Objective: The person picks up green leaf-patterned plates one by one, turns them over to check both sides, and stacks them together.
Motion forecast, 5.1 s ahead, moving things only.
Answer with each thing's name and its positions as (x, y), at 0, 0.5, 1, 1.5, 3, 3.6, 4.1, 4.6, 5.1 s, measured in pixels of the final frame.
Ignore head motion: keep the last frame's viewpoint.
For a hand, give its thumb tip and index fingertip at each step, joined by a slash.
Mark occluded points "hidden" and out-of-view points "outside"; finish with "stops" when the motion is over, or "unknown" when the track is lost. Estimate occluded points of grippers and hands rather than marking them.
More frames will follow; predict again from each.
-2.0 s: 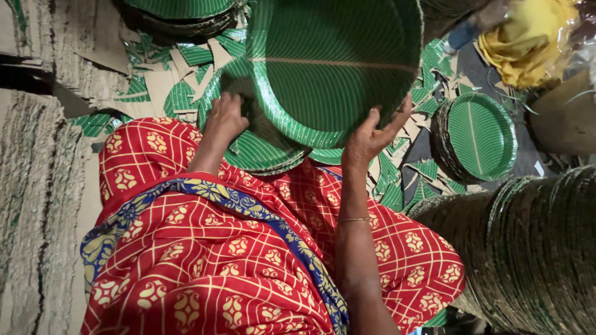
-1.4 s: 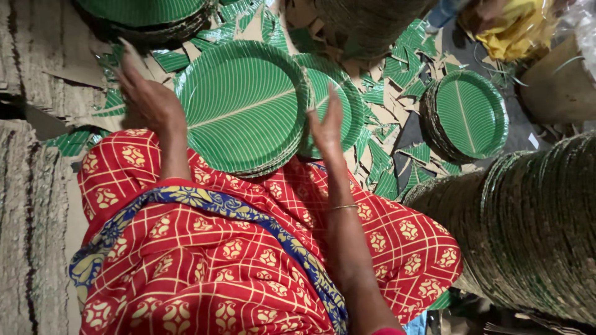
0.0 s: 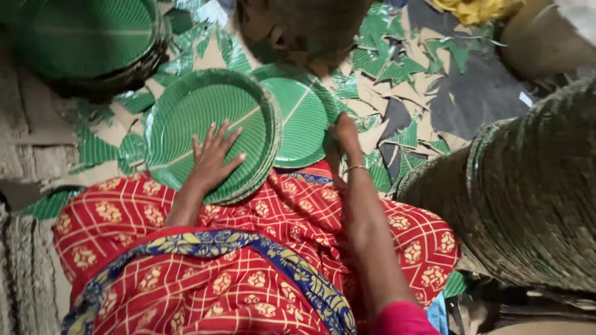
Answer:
stack of green leaf-patterned plates: (215, 139) (215, 139) (215, 139) (215, 139) (215, 139) (215, 139) (233, 142) (295, 117) (323, 123)
green leaf-patterned plate: (293, 115) (348, 81) (284, 82) (326, 100) (263, 67) (219, 133) (235, 132) (298, 110) (326, 116)
left hand: (245, 156)/(240, 129) (234, 146)/(232, 124) (240, 58)/(210, 21) (236, 60)/(232, 54) (158, 115)/(142, 115) (147, 112)/(168, 116) (155, 105)/(175, 106) (237, 111)/(223, 99) (124, 82)/(106, 55)
right hand: (337, 123)/(344, 114) (386, 94)/(391, 70) (335, 113)/(335, 110) (378, 128)/(383, 100) (357, 102)/(360, 76) (289, 122)/(283, 95) (294, 119)/(312, 104) (338, 112)/(355, 95) (361, 113)/(378, 96)

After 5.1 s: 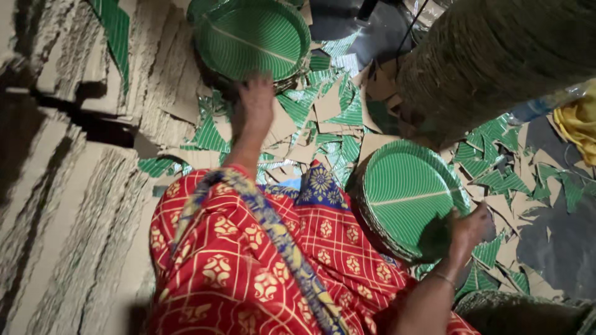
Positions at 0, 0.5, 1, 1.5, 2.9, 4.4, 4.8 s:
stack of green leaf-patterned plates: (408, 203) (424, 216) stops
stack of untrimmed green plates: (253, 48) (258, 49) (282, 140) (287, 143) stops
green leaf-patterned plate: (253, 41) (257, 45) (277, 134) (275, 128) (364, 193) (508, 198) (430, 205)
left hand: (268, 100)/(269, 76) (270, 92)/(272, 91) (302, 185)/(303, 183) (301, 196)/(296, 177) (348, 205)/(362, 195) (300, 154)/(303, 140) (287, 138)/(288, 127)
right hand: (455, 215)/(481, 208) (416, 199)/(442, 183) (381, 192)/(394, 174) (369, 195)/(375, 179) (398, 194)/(420, 183) (492, 252)/(525, 252) (461, 244)/(484, 239)

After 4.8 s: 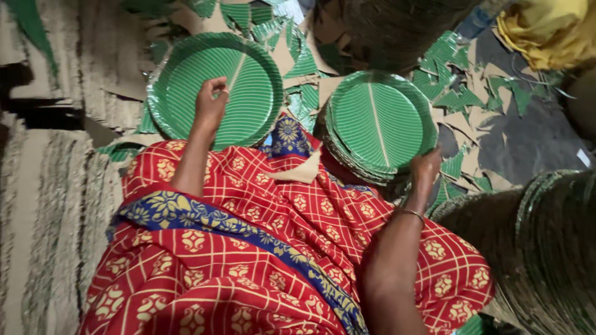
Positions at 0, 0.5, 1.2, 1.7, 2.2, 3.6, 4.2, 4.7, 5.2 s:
green leaf-patterned plate: (382, 121) (372, 120) (406, 128) (406, 128) (406, 128) hidden hidden hidden hidden
green leaf-patterned plate: (216, 92) (216, 92) (194, 23) (303, 56) (322, 93) (399, 123) stops
green leaf-patterned plate: hidden hidden (201, 113) (201, 113) (201, 113) (201, 113) (223, 81) (240, 74) (278, 26)
left hand: (226, 91)/(224, 81) (266, 128)/(258, 119) (191, 57)/(198, 56) (188, 60)/(199, 51) (192, 51)/(210, 50) (274, 125)/(263, 116) (269, 125)/(268, 125) (248, 92)/(246, 94) (195, 29)/(198, 31)
right hand: (422, 152)/(442, 141) (406, 138)/(424, 125) (389, 120)/(402, 102) (394, 123)/(375, 89) (389, 136)/(399, 105) (358, 138)/(363, 124) (353, 139)/(356, 124) (341, 128)/(343, 117) (352, 119)/(359, 97)

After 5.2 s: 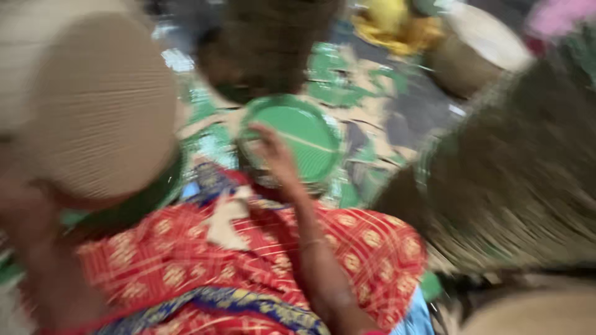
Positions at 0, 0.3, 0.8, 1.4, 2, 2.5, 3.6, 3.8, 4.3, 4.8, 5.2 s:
green leaf-patterned plate: (84, 102) (130, 137) (140, 156) (207, 134) (314, 86) (309, 74) (283, 127) stops
left hand: (24, 110)/(28, 112) (61, 133)/(69, 124) (60, 124)/(78, 108) (2, 114)/(37, 109) (194, 215)/(193, 222) (170, 207)/(169, 211) (173, 183)/(160, 171) (183, 177)/(168, 160) (222, 216)/(228, 181) (186, 110)/(185, 80) (186, 98)/(164, 62)
right hand: (252, 147)/(253, 124) (293, 142)/(283, 113) (274, 158)/(267, 138) (302, 151)/(298, 133) (338, 124)/(344, 108) (338, 127)/(339, 112) (270, 159)/(275, 144) (263, 169)/(268, 148) (271, 156)/(274, 141) (273, 153)/(278, 140) (290, 158)/(294, 142)

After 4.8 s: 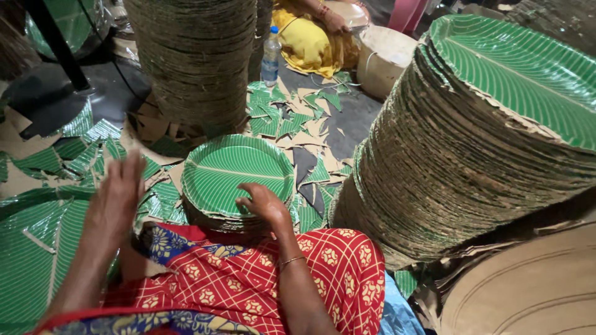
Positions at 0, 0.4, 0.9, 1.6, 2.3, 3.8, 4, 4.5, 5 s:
green leaf-patterned plate: (237, 175) (237, 175) (237, 175) (237, 175) (237, 175) (52, 190) (59, 191) (73, 197) (95, 183)
green leaf-patterned plate: hidden hidden hidden hidden hidden (237, 176) (237, 176) (234, 175) (298, 135)
left hand: (141, 182)/(135, 156) (140, 170)/(113, 143) (191, 228)/(189, 215) (189, 219)/(187, 211) (204, 192)/(189, 172) (69, 234)/(72, 224) (74, 235)/(80, 226) (81, 234)/(88, 224) (84, 226)/(94, 212)
right hand: (237, 201)/(239, 187) (254, 201)/(255, 185) (206, 211)/(214, 197) (213, 206)/(219, 203) (233, 204)/(240, 197) (205, 204)/(211, 197) (203, 206)/(213, 203) (225, 181)/(227, 179) (339, 133)/(337, 139)

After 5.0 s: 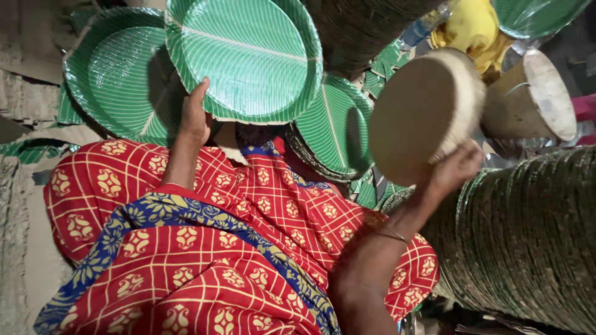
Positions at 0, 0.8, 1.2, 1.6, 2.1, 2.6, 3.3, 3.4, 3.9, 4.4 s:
green leaf-patterned plate: (244, 51) (260, 76) (270, 85) (209, 42) (168, 25) (235, 48) (267, 79) (254, 72) (209, 47) (219, 41)
green leaf-patterned plate: (426, 116) (270, 74) (282, 81) (214, 40) (140, 24) (235, 45) hidden hidden hidden hidden
green leaf-patterned plate: (332, 124) (332, 124) (332, 124) (332, 124) (332, 124) (392, 100) (276, 73) (259, 68) (209, 43) (216, 31)
left hand: (205, 82)/(213, 74) (203, 81)/(213, 78) (231, 92)/(231, 72) (186, 100)/(182, 82) (156, 113)/(162, 102) (184, 96)/(188, 86) (202, 93)/(224, 85) (192, 90)/(211, 83) (159, 85)/(174, 78) (165, 84)/(179, 75)
right hand: (472, 141)/(463, 144) (282, 136)/(278, 121) (287, 143)/(277, 131) (373, 110)/(372, 111) (299, 127)/(304, 120) (410, 126)/(406, 126) (274, 148)/(267, 140) (271, 144)/(265, 129) (297, 119)/(305, 114) (322, 74)/(316, 58)

